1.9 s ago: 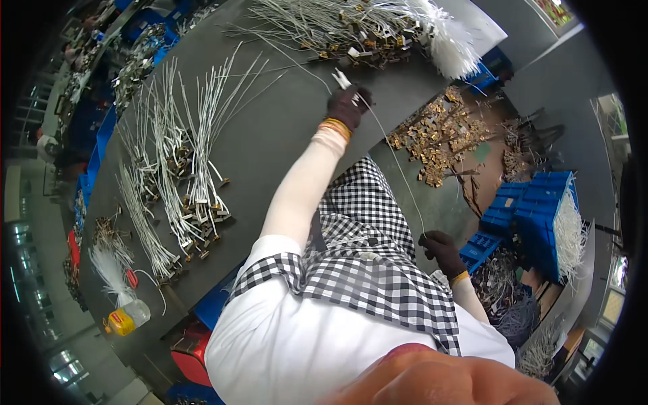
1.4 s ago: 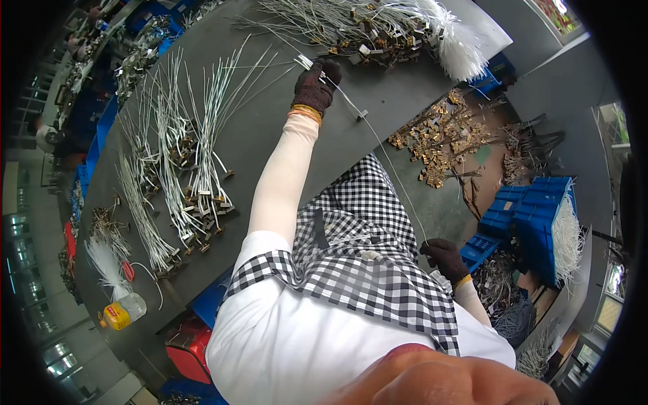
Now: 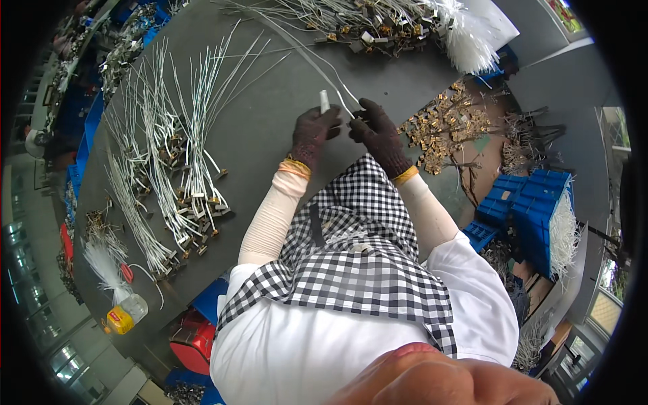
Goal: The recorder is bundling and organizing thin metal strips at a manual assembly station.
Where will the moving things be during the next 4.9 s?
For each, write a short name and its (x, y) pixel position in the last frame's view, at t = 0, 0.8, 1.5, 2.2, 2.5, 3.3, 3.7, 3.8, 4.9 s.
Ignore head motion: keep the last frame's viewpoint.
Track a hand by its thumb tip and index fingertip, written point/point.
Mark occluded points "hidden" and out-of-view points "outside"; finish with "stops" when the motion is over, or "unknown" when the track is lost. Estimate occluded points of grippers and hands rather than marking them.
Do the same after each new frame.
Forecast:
small bunch of white sleeves: (324, 101) (355, 80) (303, 48) (365, 135) (351, 134) (319, 84) (317, 84) (315, 83) (354, 64)
white wire with metal terminal: (316, 59) (301, 67) stops
white wire with metal terminal: hidden (370, 67) (387, 154) (357, 95) (344, 87) (330, 69) (324, 62) (324, 62) hidden
left hand: (337, 110)/(341, 111) (369, 91)/(373, 91) (313, 50)/(319, 47) (374, 148)/(383, 143) (360, 146)/(369, 139) (330, 89)/(334, 95) (325, 92)/(326, 101) (327, 90)/(327, 98) (377, 79)/(379, 78)
right hand: (356, 123)/(362, 100) (405, 138)/(403, 133) (434, 238)/(431, 238) (390, 166)/(381, 168) (353, 160)/(353, 135) (348, 128)/(352, 117) (365, 41)/(366, 33) (365, 43)/(364, 36) (436, 241)/(433, 242)

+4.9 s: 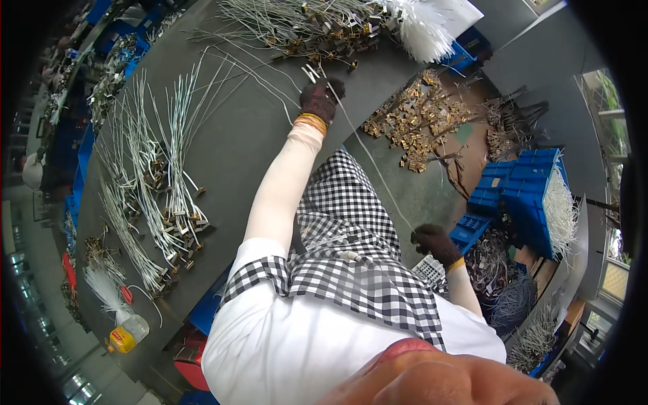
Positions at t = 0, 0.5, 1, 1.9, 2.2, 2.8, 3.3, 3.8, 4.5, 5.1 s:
small bunch of white sleeves: (311, 74) (289, 66) (306, 96) (278, 117) (297, 111) (320, 82) (274, 63) (273, 63) (317, 132) (276, 117)
white wire with metal terminal: (367, 152) (358, 154) (333, 119) (269, 82) hidden hidden hidden hidden hidden hidden
white wire with metal terminal: hidden hidden hidden hidden (357, 74) (384, 165) (353, 167) (348, 168) (305, 113) (289, 114)
left hand: (335, 84)/(338, 83) (299, 70)/(306, 67) (320, 114)/(325, 100) (284, 124)/(291, 122) (309, 119)/(316, 118) (341, 91)/(344, 89) (282, 71)/(290, 64) (284, 73)/(292, 66) (323, 140)/(334, 140) (290, 123)/(299, 120)
right hand: (416, 236)/(414, 238) (420, 248)/(417, 247) (398, 205)/(392, 199) (355, 74)/(360, 63) (385, 123)/(387, 124) (428, 251)/(425, 247) (428, 259)/(422, 256) (429, 258)/(422, 258) (341, 189)/(333, 179) (332, 181)/(322, 175)

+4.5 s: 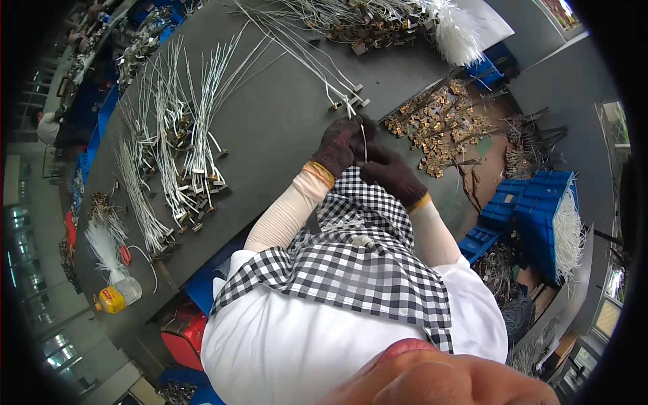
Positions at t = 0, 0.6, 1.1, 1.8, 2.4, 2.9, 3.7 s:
small bunch of white sleeves: (349, 108) (312, 87) (334, 89) (321, 81) (327, 64) (332, 52) hidden
white wire with metal terminal: (339, 89) (323, 89) (319, 76) (277, 78) stops
white wire with metal terminal: hidden hidden hidden (364, 44) (386, 98) (395, 148) (385, 132)
left hand: (354, 116)/(364, 118) (325, 95)/(333, 95) (338, 95)/(350, 97) (323, 85)/(330, 90) (394, 108)/(400, 110) (342, 56)/(351, 54) (366, 92)/(380, 93)
right hand: (366, 165)/(358, 156) (359, 156)/(349, 150) (353, 120)/(348, 103) (379, 69)/(380, 58) (409, 188)/(410, 188) (438, 248)/(435, 249) (428, 236)/(425, 236)

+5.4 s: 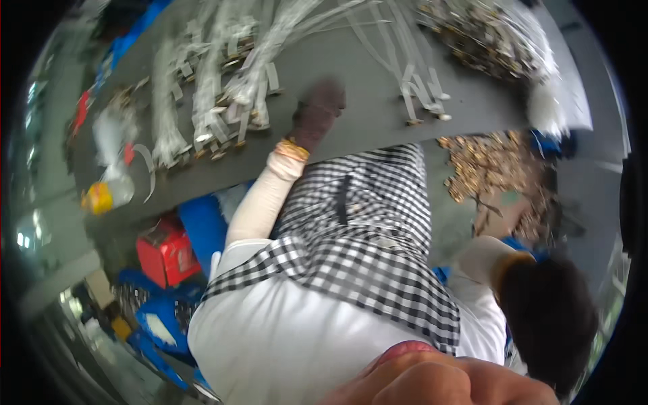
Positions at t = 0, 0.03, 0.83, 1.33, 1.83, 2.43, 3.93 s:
thick bundle of white sleeves: hidden hidden hidden hidden hidden (234, 225) (209, 254)
left hand: (344, 90)/(340, 78) (339, 97)/(335, 84) (221, 214)/(222, 216) (275, 211)/(266, 216) (289, 208)/(275, 212) (245, 229)/(240, 222) (207, 248)/(208, 244)
right hand: (510, 213)/(520, 185) (525, 248)/(538, 224) (232, 159)/(220, 137) (237, 183)/(217, 181) (231, 184)/(215, 185) (239, 215)/(223, 215) (247, 229)/(248, 221)

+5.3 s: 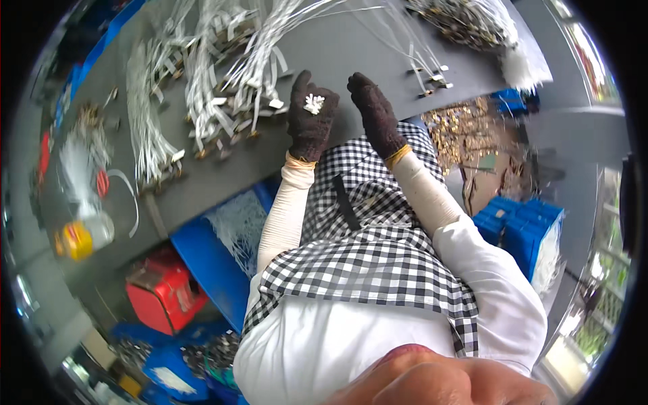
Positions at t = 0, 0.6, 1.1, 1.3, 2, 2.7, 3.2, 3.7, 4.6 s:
thick bundle of white sleeves: (314, 103) (320, 85) (327, 87) (327, 79) (349, 73) (333, 78) (384, 51) (442, 57) (439, 52)
left hand: (332, 97)/(308, 78) (321, 73)/(315, 64) (323, 68)/(325, 70) (321, 61)/(324, 63) (359, 78)/(343, 53) (347, 72)/(343, 61) (396, 43)/(385, 30) (450, 49)/(449, 50) (442, 39)/(444, 42)
right hand: (367, 89)/(355, 77) (363, 117)/(357, 102) (348, 77)/(346, 71) (349, 81)/(350, 77) (348, 71)/(350, 45) (364, 57)/(363, 35) (423, 70)/(423, 61) (455, 107)/(453, 101) (455, 84)/(448, 81)

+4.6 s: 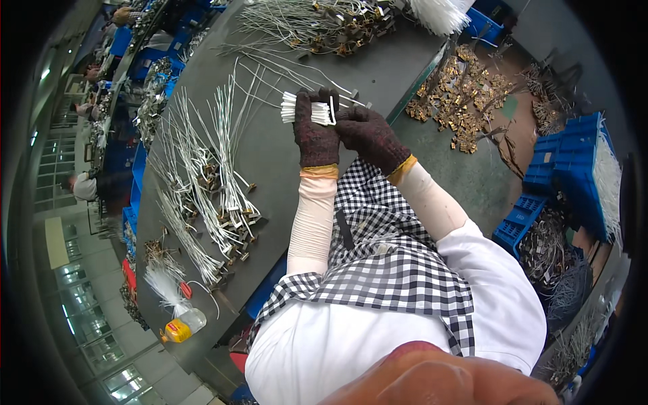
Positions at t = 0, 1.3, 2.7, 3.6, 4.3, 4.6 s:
thick bundle of white sleeves: (307, 110) hidden (322, 130) (323, 83) (335, 69) (353, 64)
left hand: (302, 97)/(308, 94) (319, 149)/(314, 139) (335, 131)/(343, 129) (335, 79)/(339, 80) (355, 75)/(353, 70) (369, 68)/(371, 71)
right hand: (340, 125)/(337, 124) (293, 163)/(278, 149) (316, 98)/(312, 93) (362, 45)/(377, 44) (366, 73)/(368, 66) (381, 90)/(384, 88)

